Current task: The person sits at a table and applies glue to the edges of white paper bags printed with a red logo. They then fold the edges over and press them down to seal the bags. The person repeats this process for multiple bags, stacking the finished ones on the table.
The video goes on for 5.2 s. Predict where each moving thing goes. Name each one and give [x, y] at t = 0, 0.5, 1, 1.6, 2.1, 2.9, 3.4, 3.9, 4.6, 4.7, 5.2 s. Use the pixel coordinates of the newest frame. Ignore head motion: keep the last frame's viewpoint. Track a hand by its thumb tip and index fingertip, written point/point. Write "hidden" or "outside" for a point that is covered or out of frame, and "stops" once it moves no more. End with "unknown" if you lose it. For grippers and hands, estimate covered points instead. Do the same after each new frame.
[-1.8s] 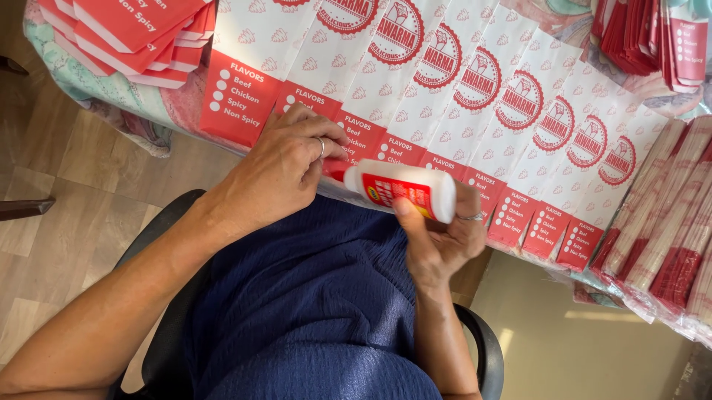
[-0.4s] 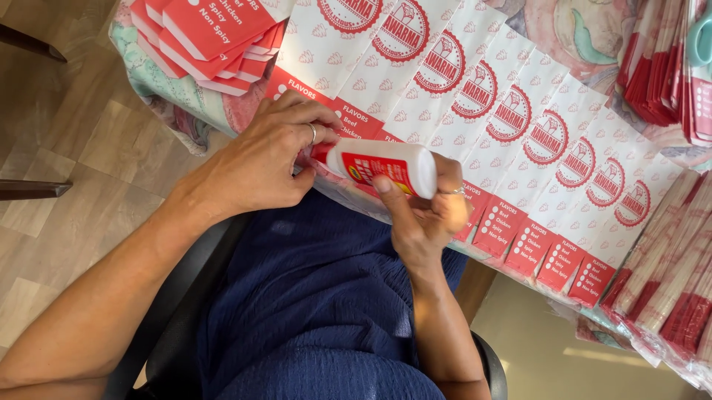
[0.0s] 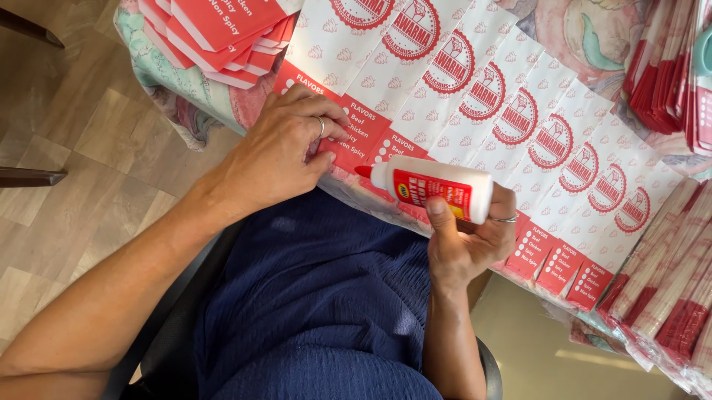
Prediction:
white glue bottle with red label: [432, 187] [405, 180] [398, 165] [317, 121] [346, 144] [343, 130] [664, 110] hidden hidden hidden hidden
left hand: [329, 151]/[343, 141] [308, 141]/[341, 140] [292, 110]/[293, 105] [243, 137]/[287, 117] [263, 123]/[291, 105] [254, 106]/[295, 101] [275, 93]/[317, 92] [563, 243]/[574, 242] [594, 307]/[605, 308] [587, 304]/[596, 305] [582, 303]/[584, 302]
right hand: [437, 197]/[471, 191] [408, 189]/[442, 189] [407, 177]/[442, 173] [328, 132]/[362, 111] [362, 157]/[398, 139] [347, 147]/[387, 126] [654, 112]/[649, 119] unknown

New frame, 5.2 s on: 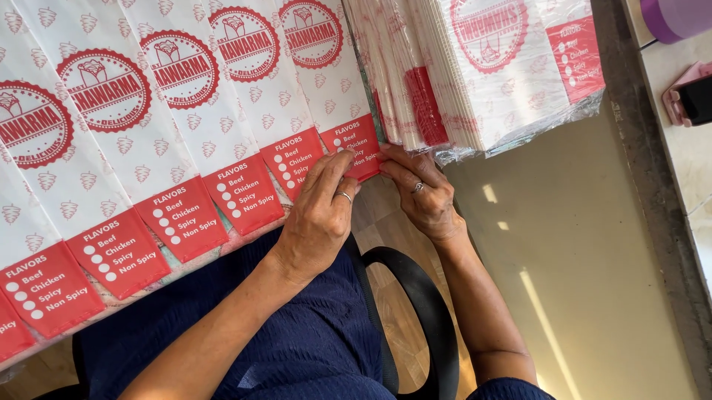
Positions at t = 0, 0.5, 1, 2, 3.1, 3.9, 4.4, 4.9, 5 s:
left hand: [355, 181]/[351, 180] [351, 174]/[347, 176] [349, 184]/[343, 168] [372, 174]/[376, 178] [323, 205]/[320, 190] [319, 187]/[308, 197] [312, 198]/[302, 195] [311, 199]/[314, 197] [304, 214]/[308, 211]
right hand: [386, 164]/[379, 164] [376, 160]/[382, 161] [369, 166]/[376, 163] [408, 147]/[400, 140] [342, 205]/[338, 197] [337, 189]/[347, 192] [333, 188]/[342, 177] [343, 183]/[340, 173] [341, 185]/[334, 177]

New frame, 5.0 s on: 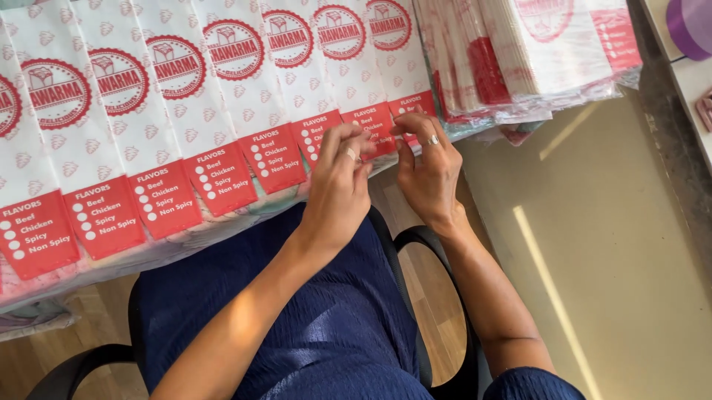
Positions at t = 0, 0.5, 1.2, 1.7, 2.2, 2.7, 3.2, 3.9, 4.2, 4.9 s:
left hand: [360, 160]/[367, 151] [325, 175]/[323, 170] [318, 170]/[311, 172] [335, 166]/[316, 153] [293, 182]/[292, 170] [270, 192]/[268, 189] [266, 180]/[259, 189] [285, 176]/[253, 164] [266, 185]/[259, 169] [216, 209]/[211, 208]
right hand: [395, 136]/[393, 122] [348, 164]/[345, 161] [341, 156]/[354, 148] [341, 149]/[344, 142] [329, 161]/[314, 147] [298, 178]/[298, 181] [288, 169]/[299, 174] [285, 166]/[284, 155] [285, 164]/[277, 154] [238, 195]/[238, 198]

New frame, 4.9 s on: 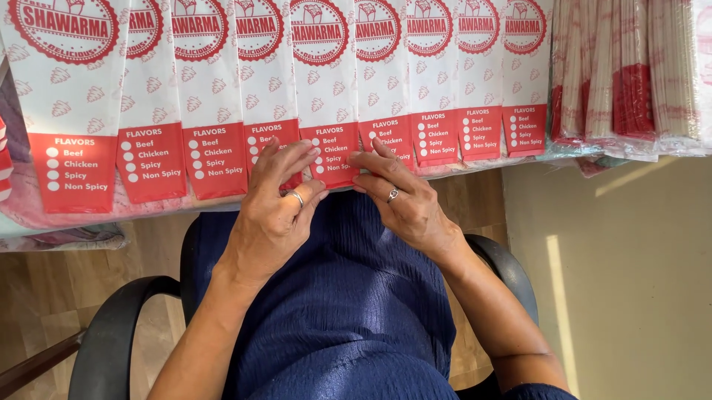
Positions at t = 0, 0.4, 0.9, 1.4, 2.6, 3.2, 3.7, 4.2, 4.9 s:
left hand: [325, 186]/[321, 184] [323, 175]/[312, 184] [319, 177]/[301, 170] [308, 181]/[317, 172] [264, 177]/[247, 168] [245, 176]/[241, 167] [189, 203]/[188, 180] [191, 207]/[183, 201] [185, 189]/[161, 177]
right hand: [355, 179]/[353, 181] [349, 169]/[358, 176] [353, 160]/[355, 156] [350, 162]/[342, 151] [282, 175]/[292, 176] [277, 171]/[284, 168] [235, 199]/[225, 184] [233, 201]/[232, 194] [219, 184]/[209, 171]

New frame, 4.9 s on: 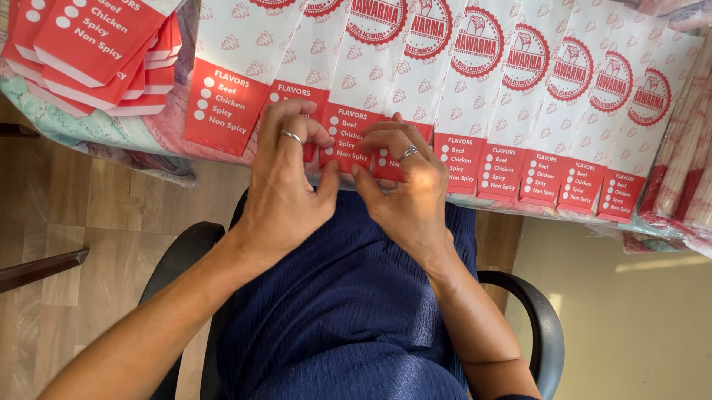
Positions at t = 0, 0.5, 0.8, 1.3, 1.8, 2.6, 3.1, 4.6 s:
left hand: [326, 158]/[319, 142] [345, 157]/[328, 134] [315, 156]/[330, 143] [264, 157]/[277, 130] [267, 164]/[259, 153] [271, 140]/[252, 125] [239, 140]/[251, 131] [186, 131]/[175, 134]
right hand: [358, 164]/[362, 149] [362, 159]/[361, 144] [364, 162]/[360, 145] [304, 170]/[305, 144] [304, 170]/[305, 166] [297, 156]/[305, 149] [309, 157]/[299, 139] [234, 142]/[239, 152]

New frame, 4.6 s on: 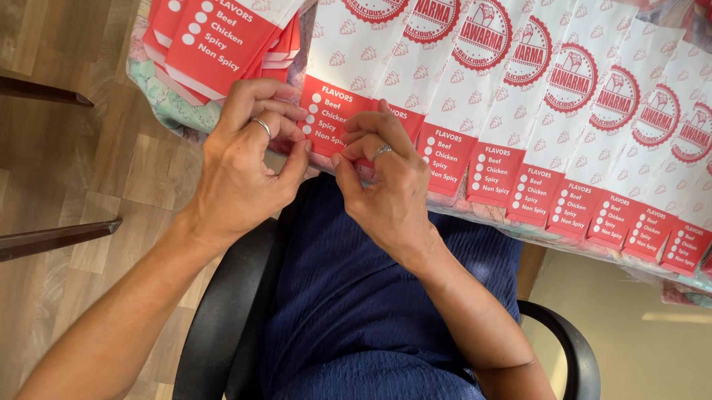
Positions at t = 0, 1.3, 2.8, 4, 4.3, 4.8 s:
batch of red and white shawarma paper bags: [528, 122] [528, 122] [540, 97] [637, 24] [582, 35] [597, 91]
left hand: [301, 133]/[294, 136] [296, 123]/[299, 114] [505, 106]/[463, 27] [600, 73]/[616, 13] [618, 73]/[603, 6] [530, 76]/outside
right hand: [342, 149]/[346, 159] [364, 155]/[368, 139] [633, 186]/[671, 178] outside [651, 211]/outside [639, 187]/[695, 147]

